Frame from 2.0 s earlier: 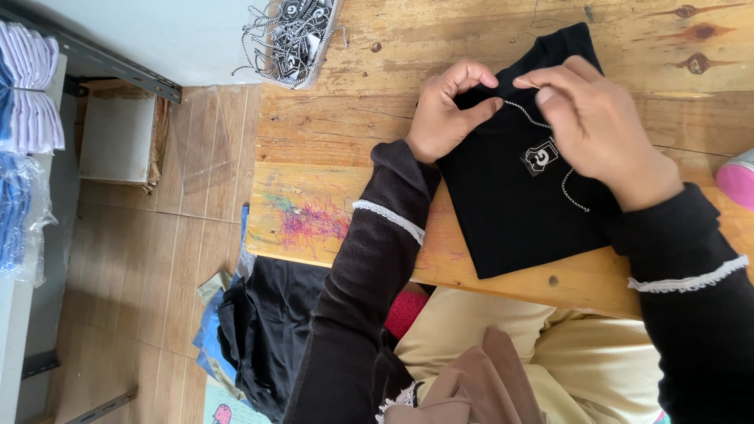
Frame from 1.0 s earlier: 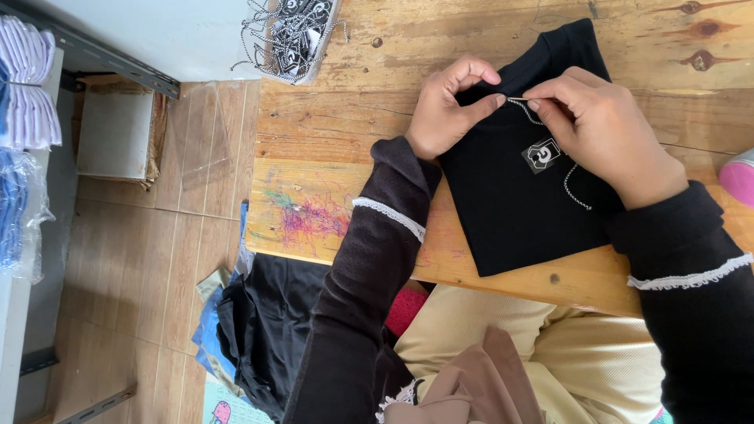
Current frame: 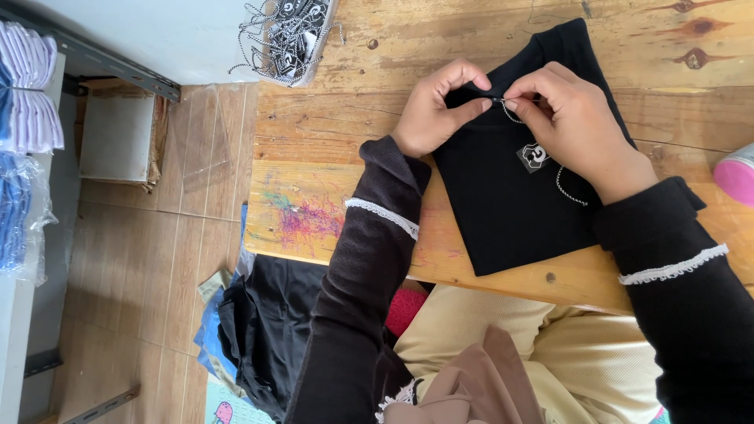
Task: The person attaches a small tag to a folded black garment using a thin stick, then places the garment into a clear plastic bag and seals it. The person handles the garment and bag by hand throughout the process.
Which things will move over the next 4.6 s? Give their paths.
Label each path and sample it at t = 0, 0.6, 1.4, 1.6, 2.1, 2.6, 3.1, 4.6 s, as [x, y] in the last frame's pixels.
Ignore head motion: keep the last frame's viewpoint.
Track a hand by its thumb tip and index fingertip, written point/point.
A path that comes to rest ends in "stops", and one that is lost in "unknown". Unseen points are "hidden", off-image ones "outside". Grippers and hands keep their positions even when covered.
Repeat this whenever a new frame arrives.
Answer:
black and white tag with string: [534, 155] [540, 151] [539, 151] [539, 151] [534, 157] [541, 153] [510, 93] [512, 100]
thin wooden stick: [495, 99] outside stops
left hand: [491, 102]/[487, 91] [484, 93]/[483, 88] [443, 87]/[441, 78] [466, 111]/[476, 90] [466, 121]/[479, 114] [539, 163]/[519, 148] [490, 92]/[513, 78] [495, 101]/[499, 88]
right hand: [511, 103]/[509, 101] [580, 147]/[566, 135] [630, 58]/[667, 15] [678, 25]/outside [514, 171]/[501, 158] [539, 99]/[538, 92] [540, 102]/[538, 96] [517, 106]/[517, 104]

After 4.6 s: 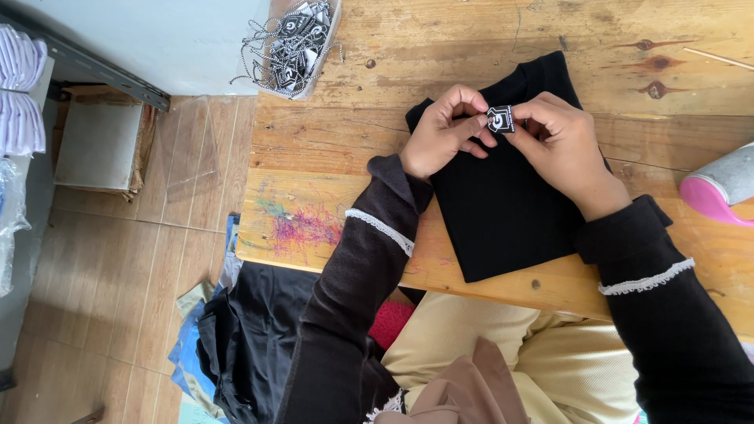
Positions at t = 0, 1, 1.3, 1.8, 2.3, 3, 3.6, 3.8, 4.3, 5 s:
black and white tag with string: [500, 119] [506, 115] [507, 116] [517, 142] [485, 130] [510, 132] [514, 126] [514, 127] [507, 129] [505, 129]
left hand: [485, 120]/[488, 108] [492, 129]/[494, 114] [493, 124]/[494, 120] [461, 101]/[463, 99] [465, 121]/[473, 96] [447, 95]/[438, 109] [488, 103]/[494, 116] [487, 105]/[498, 111] [490, 123]/[490, 113] [501, 125]/[497, 115]
right hand: [505, 124]/[505, 123] [503, 119]/[509, 121] [518, 126]/[513, 107] [523, 145]/[522, 140] [491, 130]/[488, 126] [502, 128]/[503, 123] [497, 123]/[502, 121] [491, 122]/[493, 121] [504, 116]/[509, 106] [508, 117]/[501, 113]

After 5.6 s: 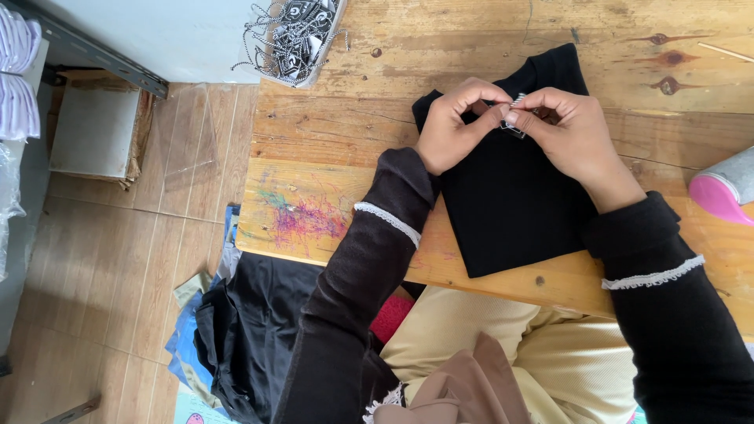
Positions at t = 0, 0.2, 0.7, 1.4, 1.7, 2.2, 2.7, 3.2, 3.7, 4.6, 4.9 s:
black and white tag with string: [515, 122] [513, 122] [512, 122] [507, 121] [503, 120] [504, 118] [503, 109] [507, 115] [503, 119] stops
left hand: [508, 110]/[511, 106] [487, 119]/[504, 90] [508, 108]/[512, 99] [504, 109]/[510, 104] [503, 110]/[501, 94] [500, 115]/[500, 106] [500, 113]/[495, 93] [504, 117]/[496, 105] [503, 115]/[493, 108] [495, 121]/[501, 120] [500, 119]/[502, 121]
right hand: [506, 115]/[508, 113] [514, 109]/[513, 104] [512, 111]/[511, 102] [509, 118]/[517, 110] [502, 117]/[513, 103] [500, 122]/[506, 113] [500, 122]/[508, 110] [506, 116]/[523, 105] [503, 114]/[505, 106] [514, 127]/[505, 122] [514, 133]/[503, 132]

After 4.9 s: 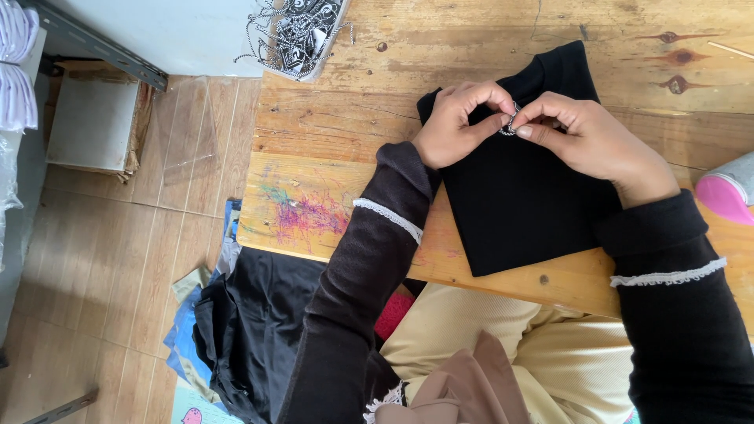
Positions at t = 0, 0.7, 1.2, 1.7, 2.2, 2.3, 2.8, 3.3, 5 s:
left hand: [508, 116]/[510, 118] [507, 107]/[501, 107] [504, 108]/[497, 103] [496, 95]/[491, 96] [479, 94]/[475, 99] [480, 95]/[473, 101] [543, 167]/[544, 101] [549, 169]/[547, 100] outside
right hand: [521, 131]/[510, 129] [504, 121]/[510, 112] [504, 114]/[511, 103] [512, 111]/[516, 111] [516, 120]/[520, 125] [516, 120]/[519, 125] [555, 97]/[568, 81] outside outside

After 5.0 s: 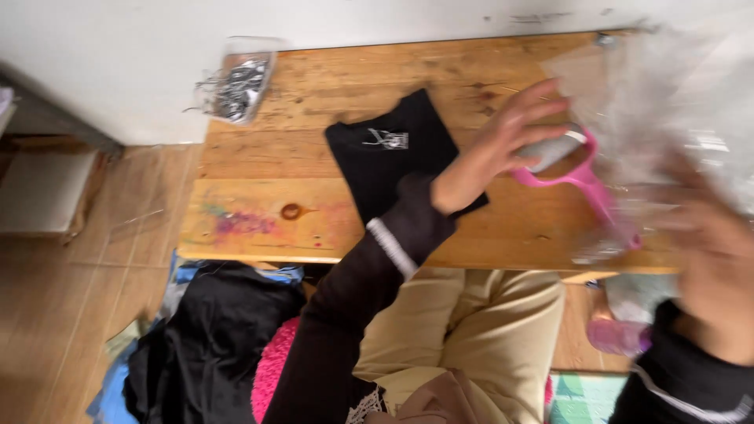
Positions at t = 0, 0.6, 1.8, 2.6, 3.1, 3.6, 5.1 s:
folded black shirt: [403, 163] [405, 169] [404, 178] [362, 167] [331, 160] [353, 152] [509, 208]
black and white tag with string: [395, 140] [395, 140] [390, 140] [364, 183] [346, 215] [346, 215] [461, 297]
clear plastic bag: [648, 177] [319, 166] [319, 155] [326, 154] [329, 160] [329, 160] [319, 162]
left hand: [519, 123]/[553, 87] [302, 175]/[316, 177] [302, 177]/[257, 147] [326, 200]/[304, 162] [293, 178]/[259, 152] [323, 174]/[311, 132] [336, 248]/[331, 209]
right hand: [602, 229]/[581, 225] [387, 131]/[391, 105] [389, 133]/[386, 106] unknown

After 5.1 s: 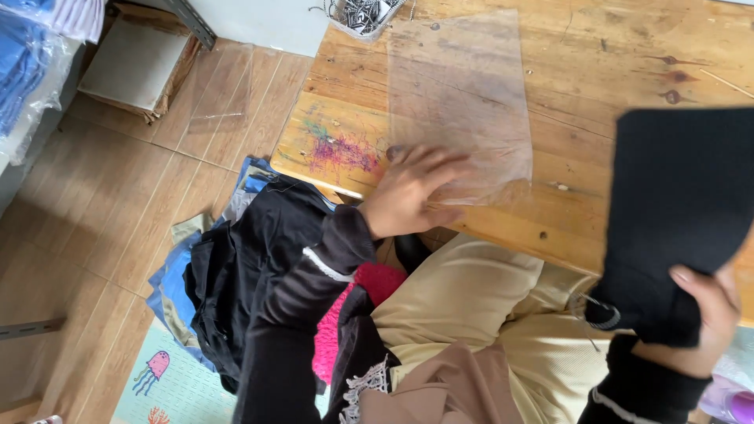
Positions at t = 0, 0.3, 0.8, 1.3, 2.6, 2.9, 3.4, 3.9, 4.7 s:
folded black shirt: [672, 224] [686, 274] [611, 270] [574, 270] [605, 261] [583, 289] [605, 257] [613, 235] [597, 184]
black and white tag with string: [582, 306] [590, 350] [541, 351] [525, 354] [528, 324] [545, 353] [535, 323] [526, 292] hidden
clear plastic bag: [459, 108] [462, 105] [462, 108] [463, 109] [588, 133] [592, 156] [638, 160] [648, 151] [592, 116]
left hand: [461, 214]/[473, 168] [457, 185]/[455, 172] [437, 177]/[451, 171] [425, 176]/[435, 173] [574, 191]/[579, 184] [592, 214]/[614, 208] [611, 237]/[657, 247] [545, 240]/[521, 182] [537, 204]/[557, 187]
right hand: [673, 278]/[676, 276] [668, 307]/[679, 290] [629, 315]/[637, 287] [595, 317]/[598, 275] [614, 314]/[635, 278] [600, 337]/[603, 297] [600, 312]/[614, 277] [606, 280]/[649, 241] [594, 223]/[613, 188]

